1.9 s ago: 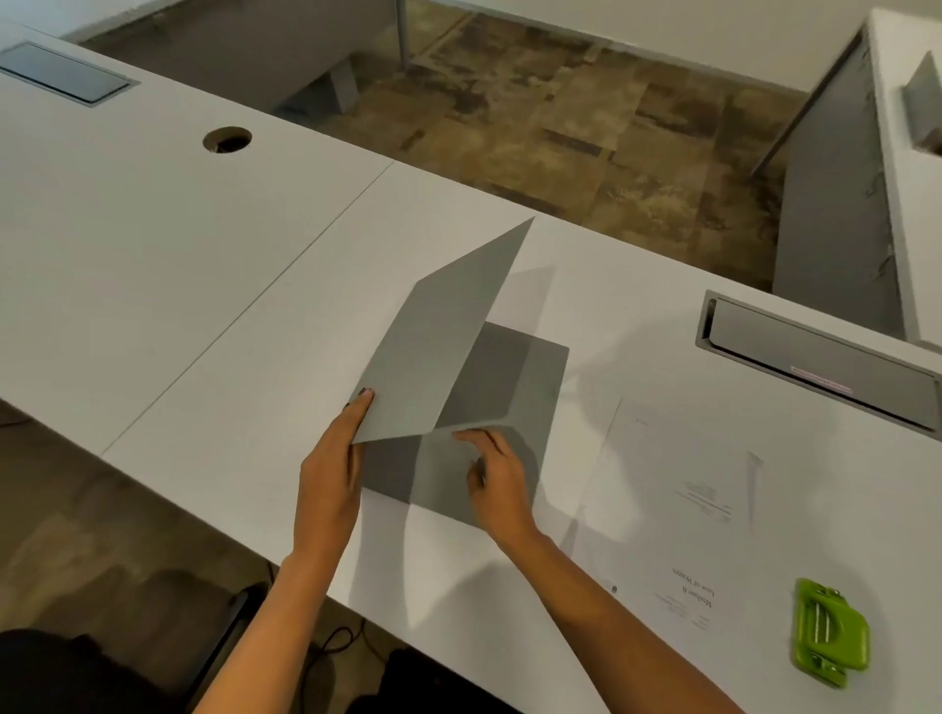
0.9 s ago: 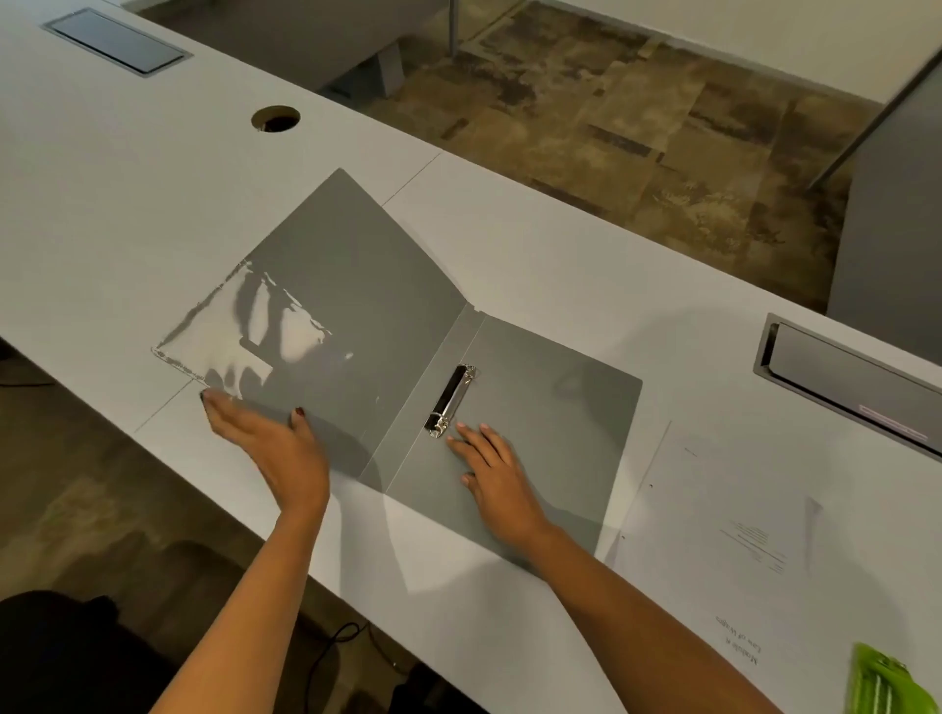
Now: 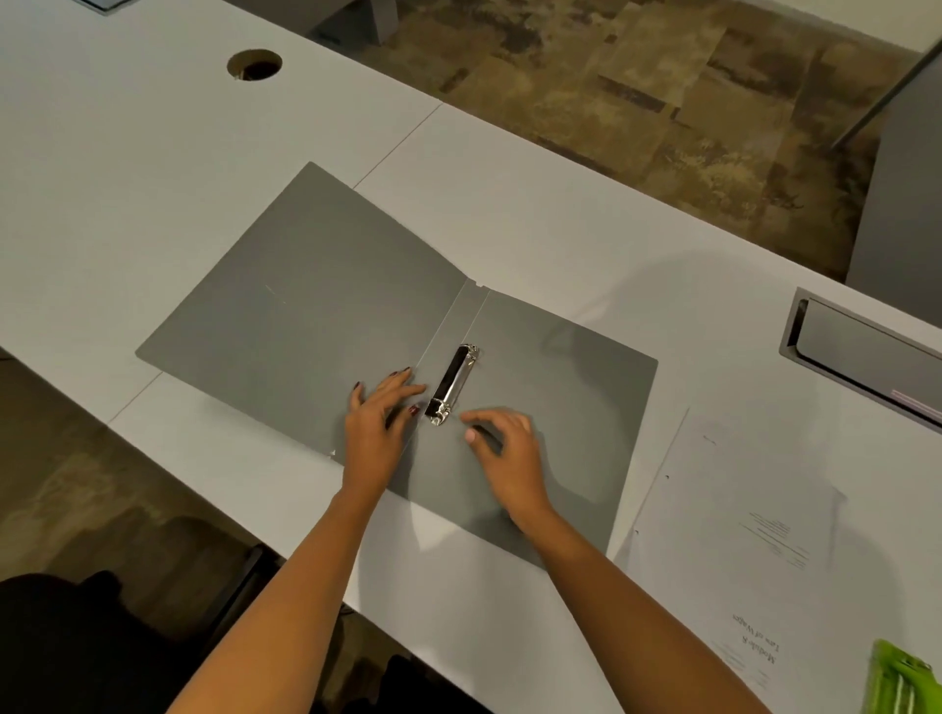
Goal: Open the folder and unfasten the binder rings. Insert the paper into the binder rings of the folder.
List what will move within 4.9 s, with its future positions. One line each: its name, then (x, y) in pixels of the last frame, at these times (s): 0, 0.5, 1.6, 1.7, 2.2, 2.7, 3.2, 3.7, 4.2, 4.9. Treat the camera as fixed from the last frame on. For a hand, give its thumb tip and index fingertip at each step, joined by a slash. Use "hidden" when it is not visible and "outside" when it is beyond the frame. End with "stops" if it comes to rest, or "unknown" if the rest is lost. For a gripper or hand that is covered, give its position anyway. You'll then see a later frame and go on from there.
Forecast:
gray ring binder folder: (424, 371) (430, 372) (429, 365) (428, 365) (455, 379) (457, 398) (467, 394) stops
stack of printed white paper: (739, 556) (739, 556) (739, 556) (739, 556) (739, 556) (739, 556) (726, 564) (729, 567) (755, 570) (726, 571)
left hand: (415, 401)/(423, 383) (428, 395)/(438, 397) (424, 402)/(435, 391) (435, 423)/(435, 382) (478, 450)/(461, 392) (475, 449)/(459, 393) (475, 446)/(464, 396) stops
right hand: (464, 429)/(461, 417) (445, 406)/(446, 404) (454, 411)/(453, 404) (462, 419)/(464, 398) (532, 466)/(550, 423) (783, 601)/(813, 580) (759, 615)/(833, 656) (759, 610)/(817, 638) (790, 625)/(820, 630) (749, 620)/(786, 629)

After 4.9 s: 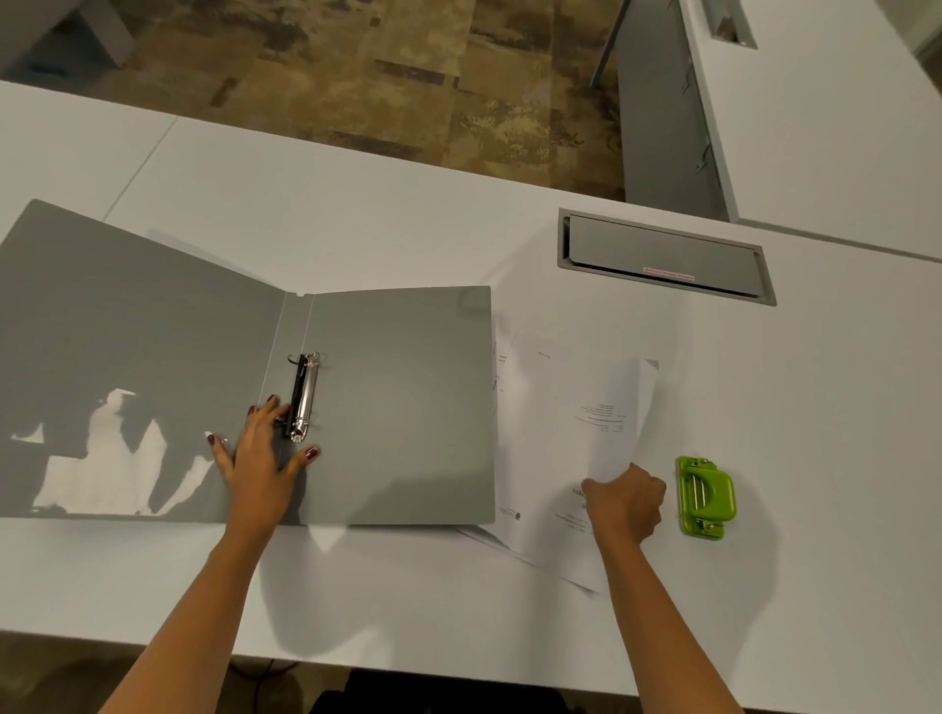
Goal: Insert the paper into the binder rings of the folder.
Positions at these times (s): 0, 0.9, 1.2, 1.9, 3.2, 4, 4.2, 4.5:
gray ring binder folder: (274, 397) (304, 427) (294, 416) stops
stack of printed white paper: (568, 456) (550, 382) (489, 400) (437, 349) (444, 395) (462, 393) (449, 309) (460, 356)
left hand: (315, 444)/(286, 403) (360, 472)/(324, 428) (341, 441)/(332, 399) (345, 368)/(334, 347) (344, 393)/(357, 395) (384, 381)/(369, 352) (363, 344)/(343, 315) (369, 347)/(351, 327)
right hand: (584, 486)/(612, 480) (606, 414)/(632, 381) (527, 429)/(563, 384) (491, 398)/(523, 373) (507, 400)/(516, 369) (524, 393)/(543, 369) (530, 372)/(559, 340) (506, 401)/(561, 362)

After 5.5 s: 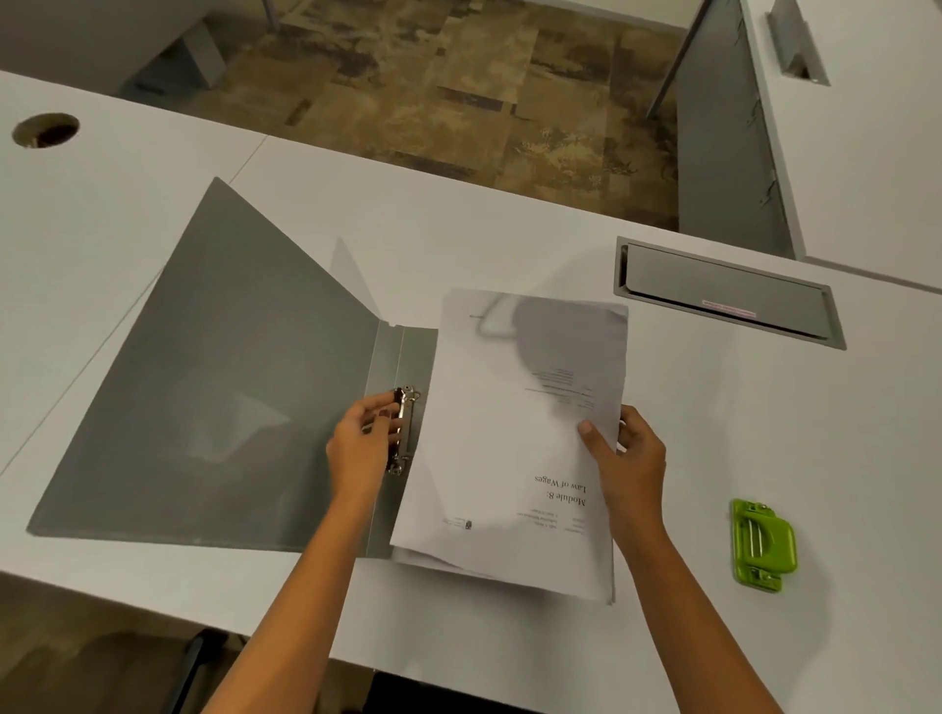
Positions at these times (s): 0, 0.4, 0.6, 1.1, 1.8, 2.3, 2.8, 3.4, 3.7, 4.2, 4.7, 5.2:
stack of printed white paper: (518, 439) (489, 441) (477, 435) (478, 446) (487, 451) (504, 451) (497, 451) (496, 446) (500, 447) stops
left hand: (382, 415)/(394, 397) (411, 389)/(418, 410) (404, 397)/(407, 398) (405, 401)/(401, 401) (403, 407)/(400, 403) (376, 411)/(386, 396) (402, 400)/(403, 396) (413, 395)/(407, 398) (375, 431)/(388, 424) (403, 457)/(402, 456) (403, 455)/(402, 456) (417, 428)/(411, 413)
right hand: (583, 421)/(592, 412) (550, 418)/(564, 405) (537, 417)/(551, 401) (534, 429)/(545, 406) (543, 437)/(552, 416) (557, 435)/(569, 413) (552, 427)/(565, 405) (555, 422)/(567, 402) (556, 421)/(567, 399) (556, 423)/(567, 401) (559, 424)/(570, 403) (568, 427)/(583, 416)

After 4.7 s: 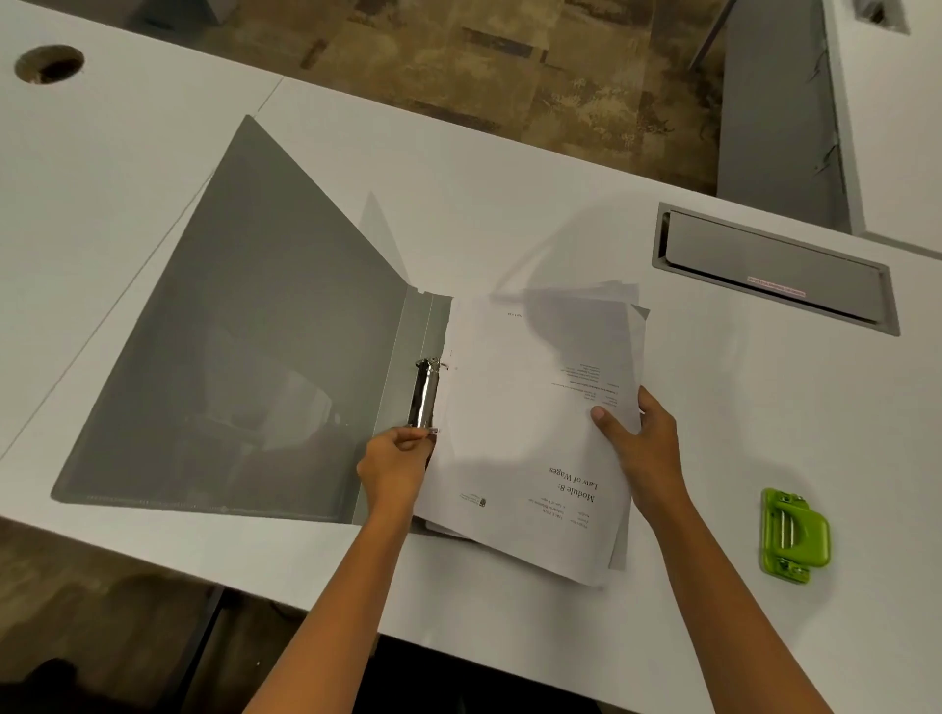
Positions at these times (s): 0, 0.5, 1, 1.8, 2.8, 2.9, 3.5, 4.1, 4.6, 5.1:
left hand: (428, 429)/(426, 430) (443, 403)/(437, 386) (436, 379)/(435, 370) (433, 358)/(438, 359) (412, 397)/(412, 386) (408, 426)/(418, 417) (434, 431)/(429, 430) (426, 423)/(425, 425) (420, 426)/(419, 421) (426, 431)/(428, 428)
right hand: (594, 405)/(606, 383) (603, 409)/(619, 398) (596, 407)/(601, 394) (590, 387)/(600, 377) (588, 381)/(601, 373) (587, 385)/(600, 375) (589, 390)/(598, 375) (583, 397)/(595, 380) stops

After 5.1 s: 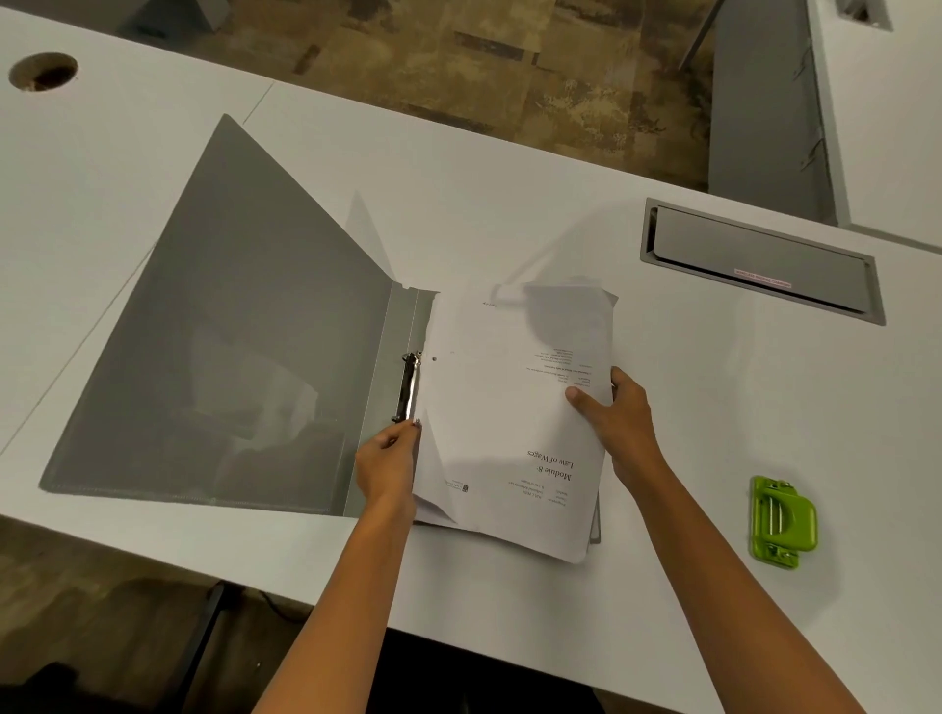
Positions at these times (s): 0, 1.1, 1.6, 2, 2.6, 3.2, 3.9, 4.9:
stack of printed white paper: (515, 415) (518, 412) (523, 421) (522, 411) (518, 406) (521, 398) stops
left hand: (417, 424)/(419, 421) (426, 349)/(420, 341) (441, 363)/(435, 355) (432, 356)/(424, 347) (421, 352)/(422, 354) (437, 351)/(429, 349) (433, 347)/(427, 346) (425, 344)/(425, 344)
right hand: (569, 388)/(582, 371) (574, 388)/(589, 373) (583, 405)/(591, 392) (580, 393)/(591, 381) (581, 378)/(595, 369) (583, 367)/(597, 357) stops

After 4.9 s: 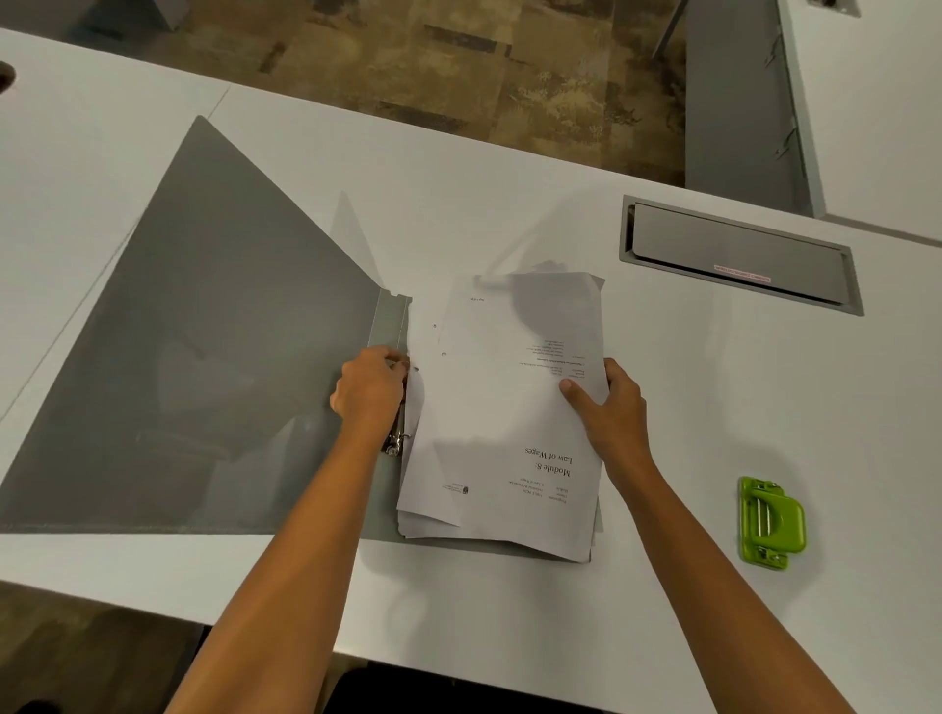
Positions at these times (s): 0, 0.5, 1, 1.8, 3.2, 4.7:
stack of printed white paper: (503, 412) (512, 419) (519, 424) (490, 422) (490, 421) (482, 434)
left hand: (401, 360)/(401, 359) (420, 390)/(416, 378) (463, 410)/(443, 397) (406, 372)/(401, 375) (395, 405)/(395, 402) (374, 445)/(383, 437)
right hand: (566, 375)/(580, 363) (579, 385)/(593, 378) (580, 400)/(588, 394) (539, 392)/(550, 381) (542, 380)/(553, 371) (446, 451)/(441, 441)

